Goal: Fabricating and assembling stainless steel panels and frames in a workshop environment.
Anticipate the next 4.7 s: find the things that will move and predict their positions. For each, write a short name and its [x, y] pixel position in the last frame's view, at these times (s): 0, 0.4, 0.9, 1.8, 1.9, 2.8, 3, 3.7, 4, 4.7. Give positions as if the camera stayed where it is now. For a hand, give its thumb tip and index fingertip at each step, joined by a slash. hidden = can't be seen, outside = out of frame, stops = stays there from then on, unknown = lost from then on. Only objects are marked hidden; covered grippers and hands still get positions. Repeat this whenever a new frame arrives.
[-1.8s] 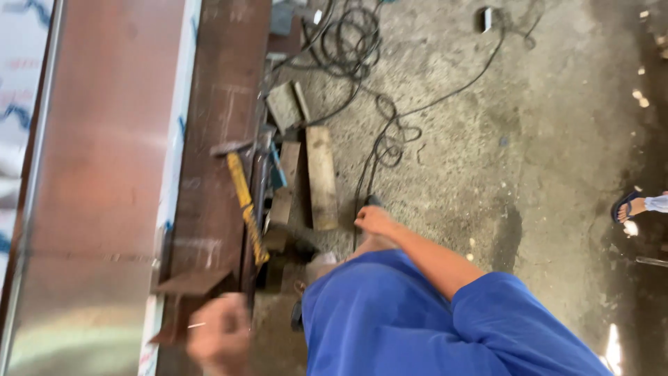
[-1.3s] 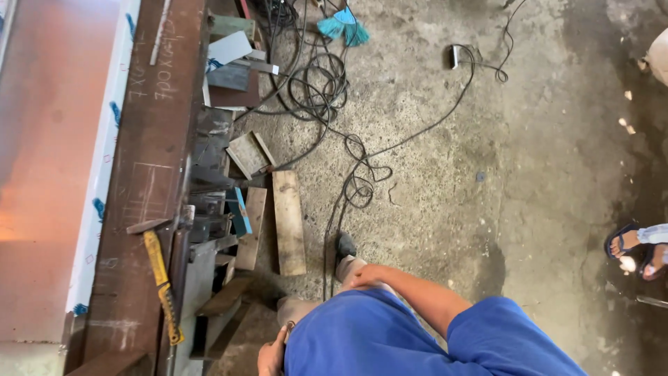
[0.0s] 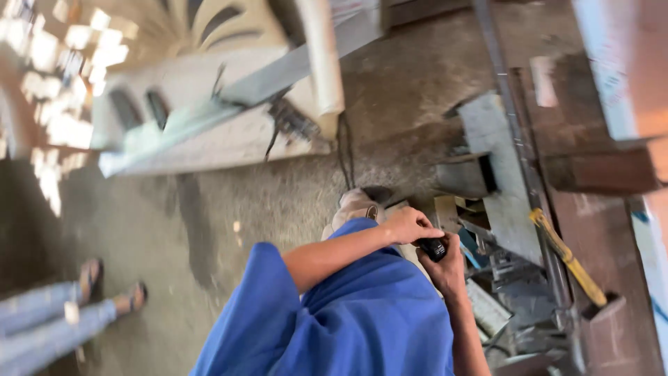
black tape measure with yellow blade: [433, 248] [377, 269] [347, 255] [346, 263] [347, 263] [420, 228] [406, 229] [448, 157] [477, 79] outside
left hand: [439, 234]/[428, 231] [377, 262]/[367, 255] [274, 236]/[274, 237] [340, 207]/[329, 216] [347, 205]/[335, 214] [426, 196]/[414, 187] [421, 203]/[411, 193] [417, 36]/[407, 42] outside outside
right hand: [420, 248]/[439, 232] [369, 278]/[368, 258] [342, 263]/[342, 247] [333, 269]/[340, 254] [340, 269]/[344, 253] [409, 227]/[414, 220] [398, 225]/[408, 218] [443, 146]/[451, 146] [477, 69]/[478, 77] outside

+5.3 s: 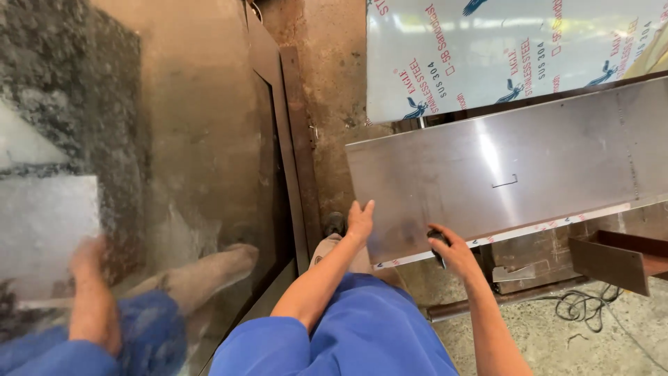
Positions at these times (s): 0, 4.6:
black tape measure with yellow blade: [438, 242] [454, 142]
right hand: [429, 242]/[428, 228] [445, 127]/[470, 136]

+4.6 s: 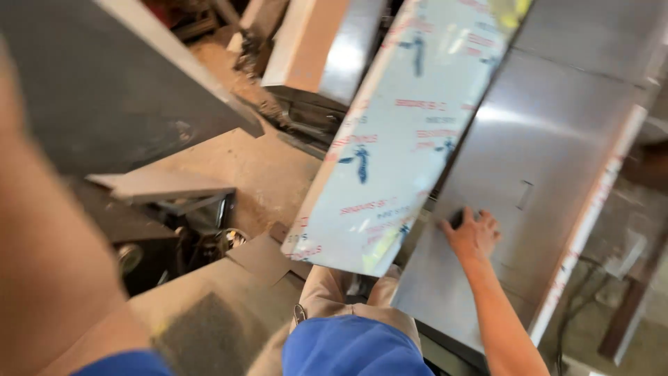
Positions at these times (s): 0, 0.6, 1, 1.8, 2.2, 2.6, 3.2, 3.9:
bare stainless steel panel with folded edge: hidden [354, 120] [545, 177] [615, 187] outside outside outside outside
right hand: [442, 225]/[466, 209] [432, 229]/[440, 216] [645, 270]/[620, 270] outside outside outside outside outside

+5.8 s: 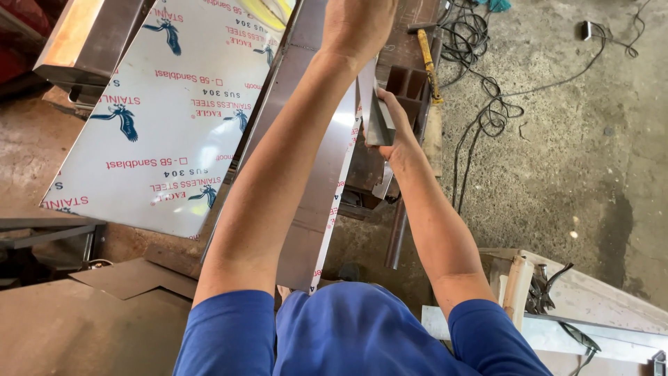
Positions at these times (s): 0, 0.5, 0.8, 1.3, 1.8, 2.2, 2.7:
bare stainless steel panel with folded edge: [371, 89] [375, 78] [373, 79] [285, 62] [284, 50] outside [358, 48]
right hand: [379, 88]/[365, 103] [389, 90]/[370, 100] [384, 89]/[368, 95] [345, 126]/[339, 133] outside [396, 46]/[389, 13] [349, 136]/[359, 104]

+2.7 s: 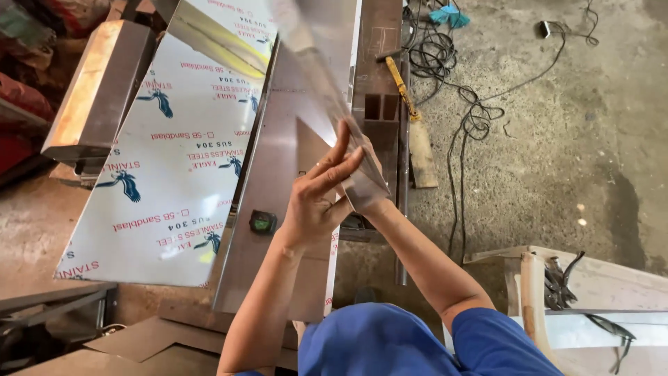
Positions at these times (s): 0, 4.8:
black tape measure with yellow blade: [262, 222] [422, 273]
right hand: [331, 170]/[336, 140] [420, 260]/[416, 258]

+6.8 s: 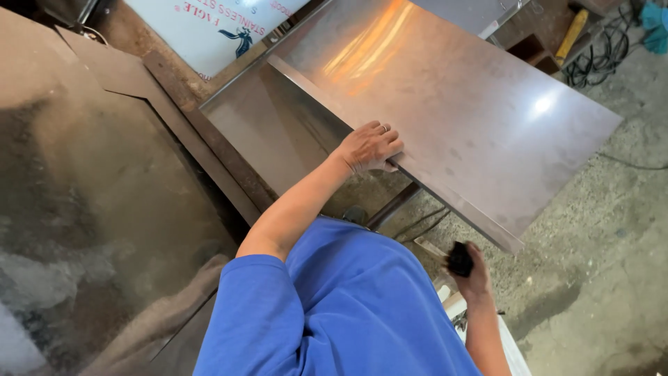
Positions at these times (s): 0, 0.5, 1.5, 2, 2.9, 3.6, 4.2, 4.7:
black tape measure with yellow blade: [459, 260] [549, 253] [421, 208] [440, 220] [540, 270] [572, 228] [528, 174] [506, 161]
bare stainless steel panel with folded edge: [449, 115] [440, 103] stops
left hand: [393, 169]/[394, 144] [434, 201]/[430, 188] [268, 73]/[271, 67] [272, 72]/[274, 67] [331, 151]/[339, 161] [274, 176]/[274, 183] [203, 115]/[206, 121] outside
right hand: [470, 244]/[463, 239] [538, 258]/[556, 232] [392, 201]/[409, 183] [420, 215]/[434, 197] [523, 272]/[532, 254] [556, 231]/[560, 209] [514, 174]/[521, 155] [493, 168]/[494, 151]

